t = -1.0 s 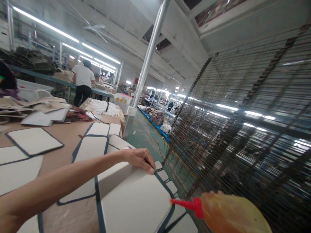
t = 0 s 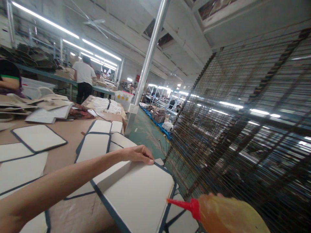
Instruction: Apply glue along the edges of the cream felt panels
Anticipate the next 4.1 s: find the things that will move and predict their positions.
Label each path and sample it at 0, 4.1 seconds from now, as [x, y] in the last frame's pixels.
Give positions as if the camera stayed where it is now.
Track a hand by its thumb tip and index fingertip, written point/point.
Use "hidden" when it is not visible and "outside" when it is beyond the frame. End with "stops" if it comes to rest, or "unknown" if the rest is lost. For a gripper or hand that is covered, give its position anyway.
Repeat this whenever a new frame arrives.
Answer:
cream felt panel with dark border: [135, 194] [128, 184]
left hand: [154, 164]/[152, 169] [145, 147]/[141, 152]

